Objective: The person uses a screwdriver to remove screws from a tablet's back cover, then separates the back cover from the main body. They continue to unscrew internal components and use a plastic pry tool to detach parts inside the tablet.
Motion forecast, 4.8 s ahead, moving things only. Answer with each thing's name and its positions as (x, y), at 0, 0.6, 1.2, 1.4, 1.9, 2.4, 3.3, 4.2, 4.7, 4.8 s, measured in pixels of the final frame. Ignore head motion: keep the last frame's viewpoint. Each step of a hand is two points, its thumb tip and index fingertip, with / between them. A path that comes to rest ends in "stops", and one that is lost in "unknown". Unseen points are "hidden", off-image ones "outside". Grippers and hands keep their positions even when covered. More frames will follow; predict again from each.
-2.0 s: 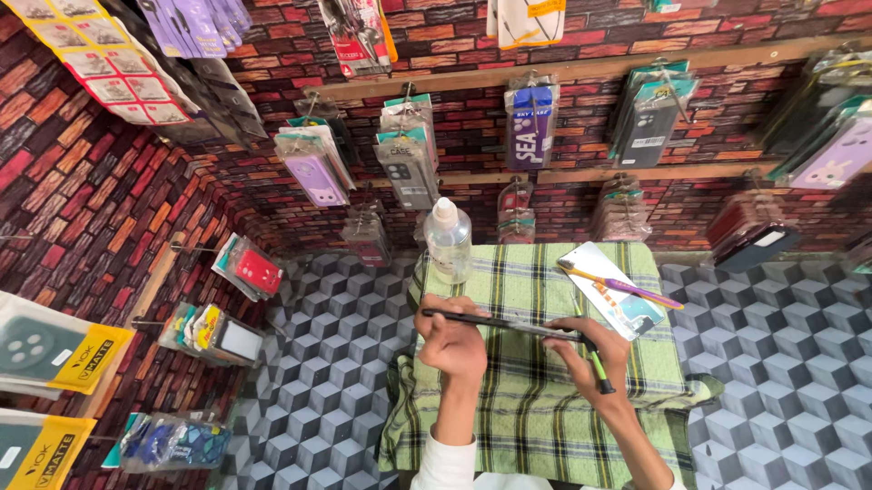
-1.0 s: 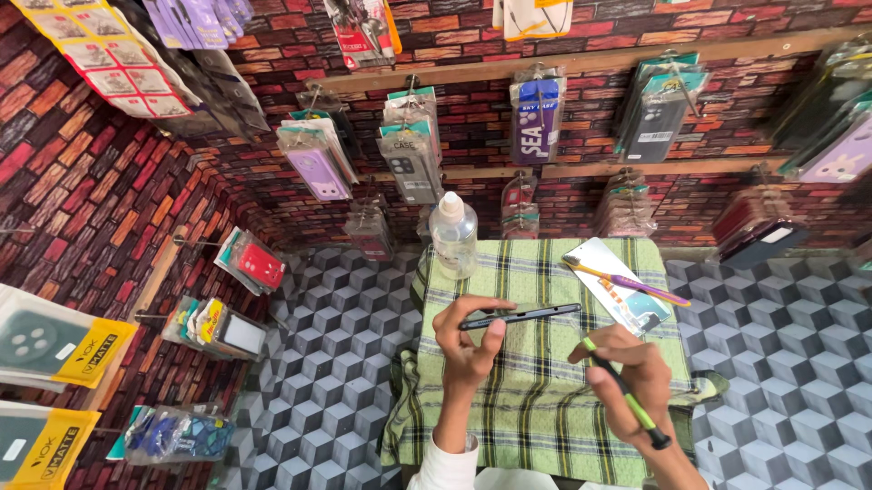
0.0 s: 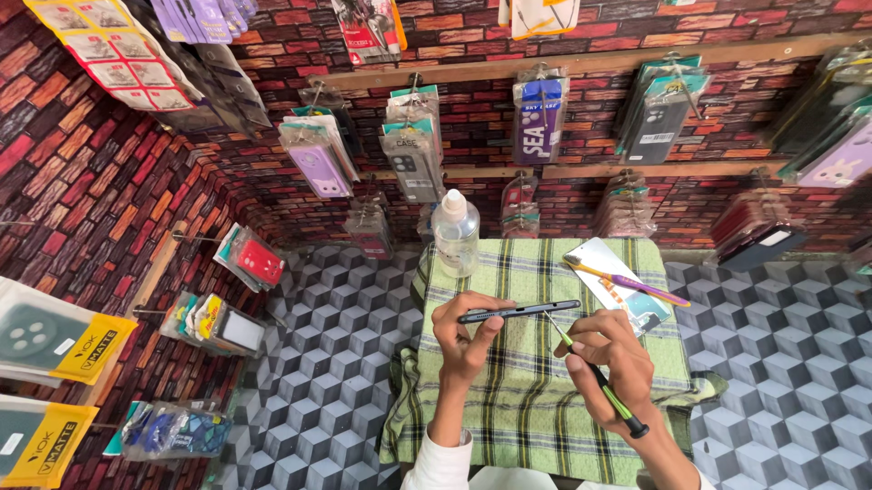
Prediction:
black tablet body: (519, 312) (516, 320) (514, 295) (514, 296) (507, 312) (501, 314) (495, 310) stops
dark tablet back cover: (519, 310) (516, 319) (514, 294) (514, 295) (507, 310) (501, 312) (495, 308) stops
green and black screwdriver: (599, 378) (617, 370) (607, 356) (629, 354) (633, 348) (583, 378) (538, 370) (559, 375) (533, 373) (538, 379)
left hand: (499, 317)/(497, 308) (517, 326)/(493, 317) (514, 302)/(479, 292) (510, 303)/(476, 293) (498, 309)/(470, 302) (528, 323)/(484, 295) (516, 315)/(476, 302) (520, 315)/(478, 303) (511, 315)/(480, 303) (498, 315)/(478, 302)
right hand: (568, 348)/(585, 352) (577, 345)/(580, 337) (571, 321)/(579, 321) (590, 317)/(598, 318) (598, 307)/(607, 310) (541, 355)/(546, 340) (528, 350)/(523, 338) (523, 339)/(530, 340) (513, 343)/(517, 346) (513, 341)/(521, 349)

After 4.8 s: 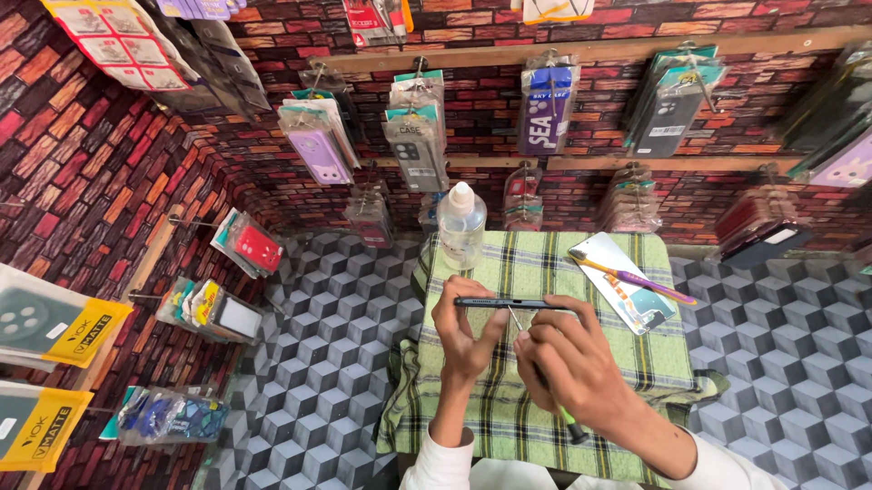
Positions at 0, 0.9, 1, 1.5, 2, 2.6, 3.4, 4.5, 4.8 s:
black tablet body: (505, 304) (498, 303) (498, 303) (497, 292) (489, 309) (488, 306) (523, 299) stops
dark tablet back cover: (505, 302) (498, 300) (498, 300) (497, 291) (489, 308) (488, 303) (523, 295) stops
green and black screwdriver: (546, 378) (567, 349) (566, 351) (547, 363) (538, 379) (563, 354) (577, 369) (631, 379) (596, 386)
left hand: (505, 311)/(484, 297) (492, 303)/(456, 273) (490, 304)/(445, 290) (480, 299)/(450, 293) (477, 309)/(449, 310) (466, 300)/(454, 293) (515, 306)/(474, 298) (507, 299)/(467, 294) (499, 296)/(470, 305)
right hand: (521, 338)/(530, 347) (526, 325)/(538, 326) (525, 326)/(536, 323) (516, 328)/(524, 325) (508, 339)/(514, 341) (522, 329)/(535, 331) (555, 327)/(560, 331) (592, 328)/(599, 331) (576, 337)/(581, 339)

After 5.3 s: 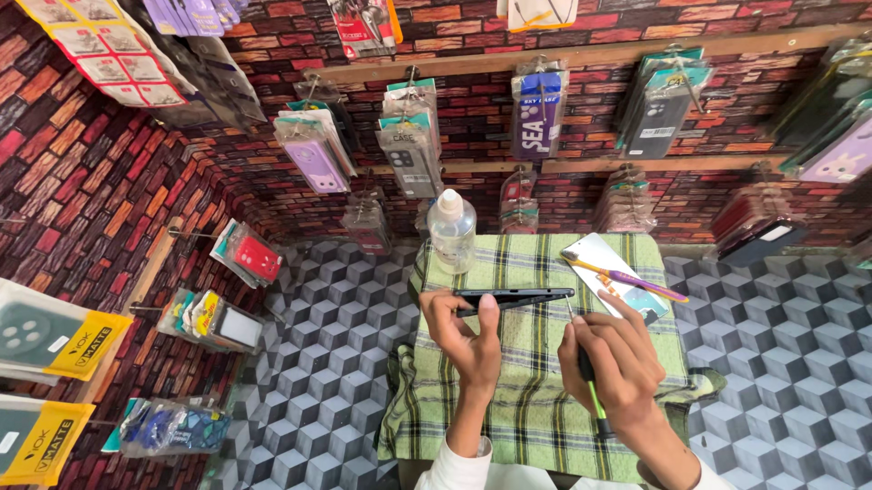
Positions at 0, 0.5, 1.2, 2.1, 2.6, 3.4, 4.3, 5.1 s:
black tablet body: (514, 295) (512, 306) (519, 307) (523, 304) (531, 297) (539, 296) (542, 302) (533, 306)
dark tablet back cover: (514, 293) (512, 302) (521, 304) (524, 302) (533, 295) (541, 292) (543, 298) (534, 304)
green and black screwdriver: (587, 372) (636, 386) (608, 376) (555, 289) (565, 280) (585, 275) (640, 383) (586, 401)
left hand: (489, 297)/(467, 310) (491, 315)/(463, 314) (503, 293)/(477, 268) (495, 280)/(482, 255) (510, 276)/(490, 249) (520, 277)/(500, 240) (559, 308)/(515, 246) (552, 325)/(516, 255)
right hand: (574, 321)/(574, 325) (582, 349)/(605, 322) (555, 356)/(564, 330) (508, 297)/(519, 266) (525, 290)/(529, 261) (538, 286)/(548, 266) (593, 341)/(610, 344) (579, 349)/(599, 359)

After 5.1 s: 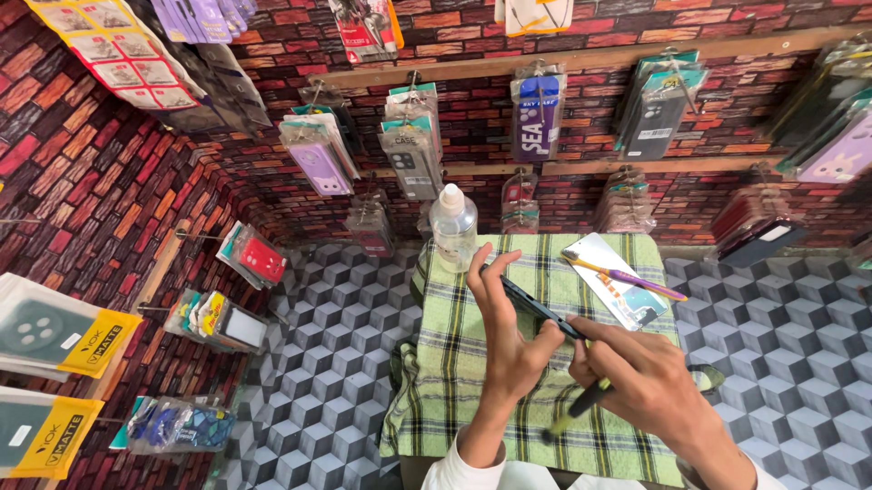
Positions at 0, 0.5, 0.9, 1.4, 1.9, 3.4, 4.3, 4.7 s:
black tablet body: (534, 305) (541, 296) (542, 294) (538, 292) (537, 289) (546, 291) stops
dark tablet back cover: (535, 302) (542, 289) (543, 288) (541, 287) (538, 283) (547, 286) stops
green and black screwdriver: (587, 399) (568, 395) (582, 399) (567, 374) (553, 367) (626, 361) (626, 400) (610, 380)
left hand: (553, 324)/(517, 255) (522, 319)/(496, 283) (574, 425)/(564, 370) (586, 378)/(575, 362) (572, 354)/(553, 338) (584, 329)/(539, 255) (601, 340)/(507, 254) (603, 334)/(518, 256)
right hand: (580, 348)/(600, 357) (592, 321)/(612, 351) (591, 322)/(610, 350) (577, 322)/(593, 333) (575, 337)/(585, 317) (592, 315)/(594, 303) (594, 381)/(599, 341) (591, 347)/(598, 343)

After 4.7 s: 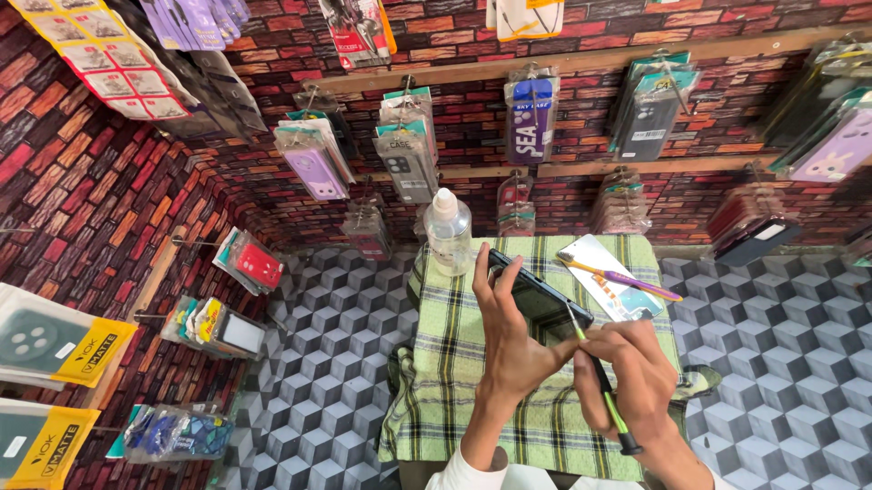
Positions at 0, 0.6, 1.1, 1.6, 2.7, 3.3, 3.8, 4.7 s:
green and black screwdriver: (602, 380) (586, 376) (604, 396) (621, 403) (681, 358) (670, 291) (661, 315) (640, 408)
left hand: (596, 334)/(511, 258) (592, 323)/(510, 260) (602, 330)/(528, 270) (600, 329)/(538, 277) (568, 317)/(530, 272) (568, 315)/(526, 268) (565, 314)/(525, 269) (558, 304)/(521, 272)
right hand: (584, 346)/(590, 342) (571, 339)/(577, 349) (587, 362)/(595, 363) (599, 365)/(608, 363) (631, 339)/(634, 335) (632, 286)/(646, 296) (621, 294)/(605, 278) (610, 368)/(613, 354)

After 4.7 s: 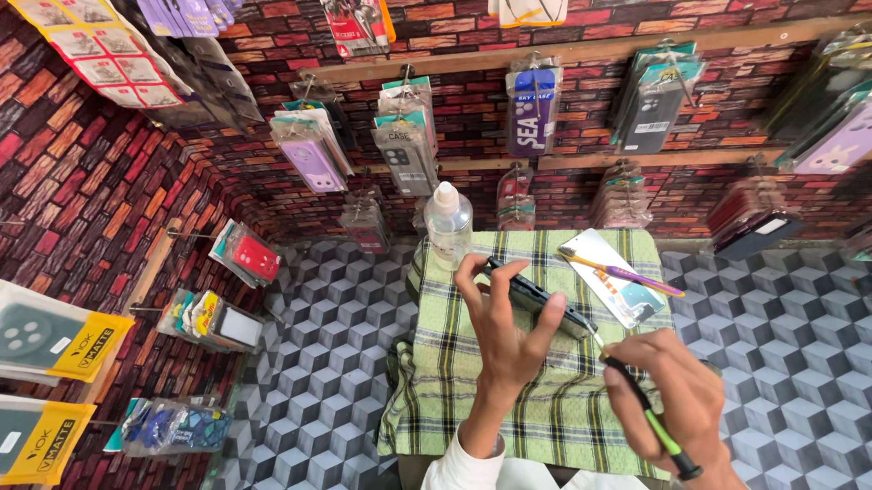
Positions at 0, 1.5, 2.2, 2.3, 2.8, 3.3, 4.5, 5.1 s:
black tablet body: (541, 298) (552, 291) (562, 285) (560, 287) (548, 287) (542, 301) (502, 362) (493, 366)
dark tablet back cover: (542, 294) (553, 287) (565, 273) (563, 275) (549, 281) (546, 292) (522, 324) (523, 320)
green and black screwdriver: (643, 404) (616, 387) (662, 351) (681, 331) (640, 321) (655, 304) (587, 375) (555, 391)
left hand: (560, 299)/(523, 266) (575, 295)/(513, 257) (575, 279)/(516, 253) (572, 283)/(516, 253) (559, 277)/(512, 254) (536, 290)/(503, 259) (455, 348)/(455, 320) (439, 357)/(452, 327)
right hand: (612, 364)/(616, 350) (607, 349)/(610, 348) (628, 311)/(629, 294) (638, 302)/(635, 299) (605, 302)/(607, 293) (615, 300)/(611, 310) (560, 404)/(538, 361) (540, 401)/(518, 367)

